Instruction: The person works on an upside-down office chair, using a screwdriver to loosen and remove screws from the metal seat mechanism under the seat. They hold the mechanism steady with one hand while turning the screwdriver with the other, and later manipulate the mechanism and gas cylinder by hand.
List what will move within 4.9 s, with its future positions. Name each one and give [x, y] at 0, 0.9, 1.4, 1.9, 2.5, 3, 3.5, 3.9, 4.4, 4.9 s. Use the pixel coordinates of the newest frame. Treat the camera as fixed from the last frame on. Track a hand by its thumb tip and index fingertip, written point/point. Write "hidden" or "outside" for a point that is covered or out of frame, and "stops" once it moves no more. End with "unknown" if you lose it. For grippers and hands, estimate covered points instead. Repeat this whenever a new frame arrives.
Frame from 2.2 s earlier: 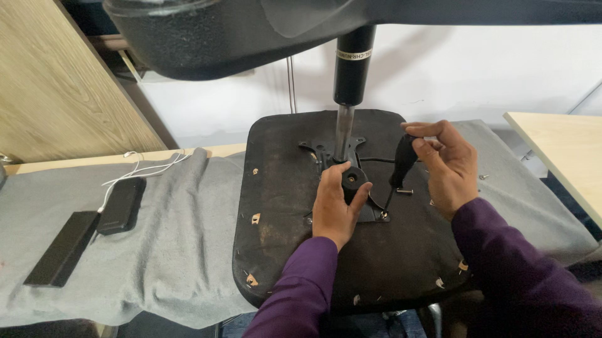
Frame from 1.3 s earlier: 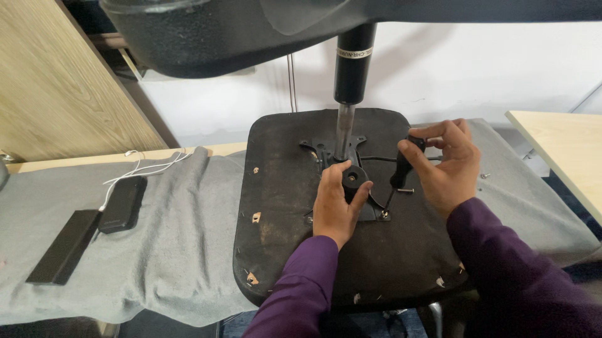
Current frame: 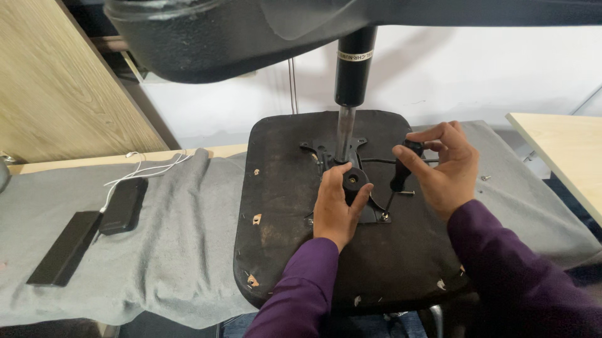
right hand: [397, 149]/[411, 144] [413, 145]/[412, 140] [418, 144]/[414, 138] [408, 144]/[412, 138] [417, 141]/[413, 137] [400, 150]/[409, 146] [399, 148]/[403, 140] [416, 146]/[408, 135] [400, 149]/[407, 141] [397, 151]/[414, 147]

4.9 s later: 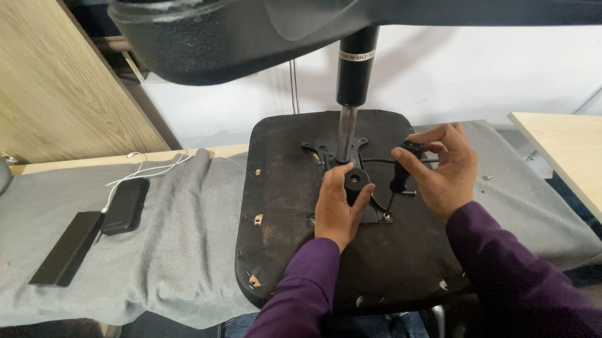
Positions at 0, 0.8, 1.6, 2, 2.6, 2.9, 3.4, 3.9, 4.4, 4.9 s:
right hand: [398, 151]/[414, 147] [411, 144]/[412, 144] [410, 148]/[407, 142] [411, 148]/[407, 139] [413, 146]/[412, 143] [404, 147]/[415, 144] [412, 145]/[413, 140] [417, 146]/[414, 136] [408, 145]/[418, 136] [401, 148]/[423, 146]

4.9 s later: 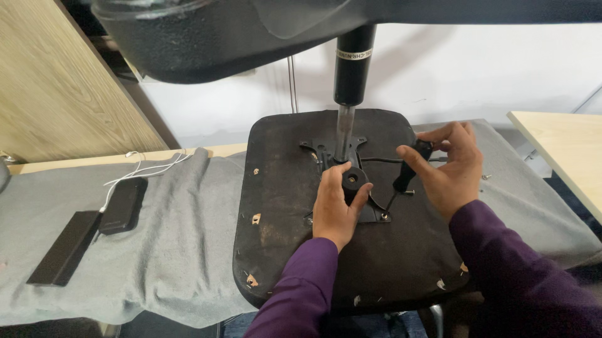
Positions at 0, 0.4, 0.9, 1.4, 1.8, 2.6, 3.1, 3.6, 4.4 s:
right hand: [401, 148]/[423, 145] [410, 143]/[412, 138] [417, 143]/[411, 138] [402, 147]/[406, 142] [398, 151]/[408, 146] [400, 152]/[409, 145] [401, 151]/[416, 146] [401, 150]/[416, 145] [400, 148]/[410, 140]

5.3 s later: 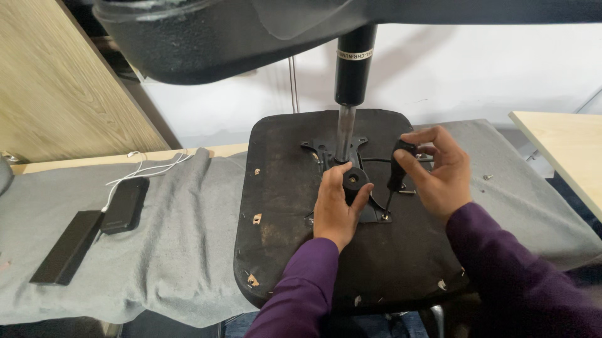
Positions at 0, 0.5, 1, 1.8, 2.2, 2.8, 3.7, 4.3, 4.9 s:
right hand: [398, 151]/[406, 143] [410, 147]/[403, 141] [400, 148]/[401, 145] [412, 148]/[408, 141] [407, 151]/[412, 143] [402, 153]/[409, 145] [407, 154]/[404, 139] [406, 155]/[404, 133] [396, 163]/[405, 140]

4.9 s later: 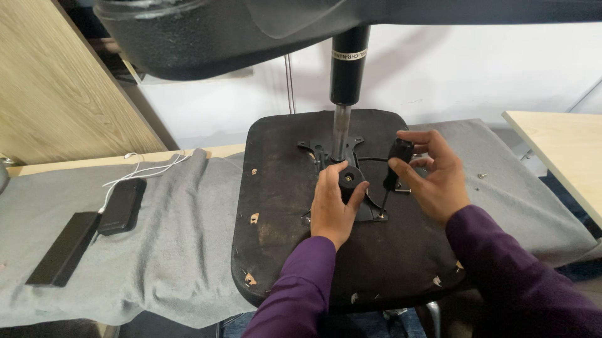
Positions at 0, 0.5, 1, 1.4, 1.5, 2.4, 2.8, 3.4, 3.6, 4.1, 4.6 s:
black-handled screwdriver: [394, 170] [436, 147] [404, 195] [400, 201] [398, 198] [386, 195] [386, 195] [386, 195] [386, 195] [400, 187] [409, 160]
silver screw: [403, 191] [403, 191] [403, 191] [403, 191] [403, 191] [396, 175] [343, 170] [317, 192] [317, 204] [314, 206] [317, 214]
left hand: [370, 183]/[344, 163] [367, 182]/[344, 164] [368, 183]/[345, 164] [368, 185]/[345, 165] [368, 185]/[345, 164] [363, 184]/[343, 166] [336, 182]/[332, 164] [332, 198]/[334, 184] [330, 203]/[327, 198] [328, 206]/[327, 201] [331, 212]/[329, 210]
right hand: [391, 163]/[401, 140] [441, 146]/[459, 110] [406, 209]/[421, 198] [404, 218]/[414, 208] [409, 204]/[419, 201] [405, 181]/[409, 180] [367, 174]/[368, 167] [377, 172]/[380, 166] [415, 177]/[418, 170] [420, 204]/[423, 184] [446, 152]/[466, 140]

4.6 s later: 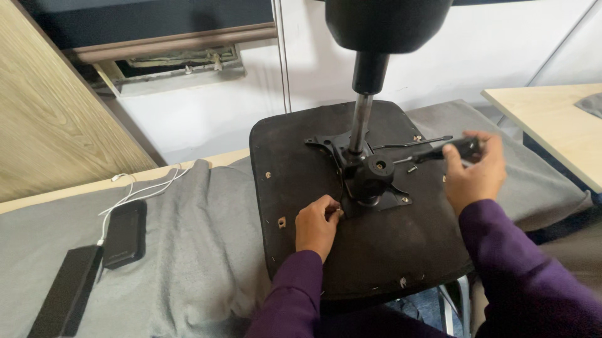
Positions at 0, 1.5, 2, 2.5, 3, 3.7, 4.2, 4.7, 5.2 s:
black-handled screwdriver: [442, 153] [321, 152] [318, 158] [312, 155] [299, 153] [295, 151] [297, 148] [303, 149] [295, 147]
right hand: [448, 148]/[467, 135] [368, 162]/[380, 131] [363, 163]/[370, 132] [349, 159]/[357, 130] [345, 159]/[355, 130] [343, 159]/[354, 136] [344, 158]/[353, 135] [342, 157]/[348, 133] [341, 153]/[347, 132]

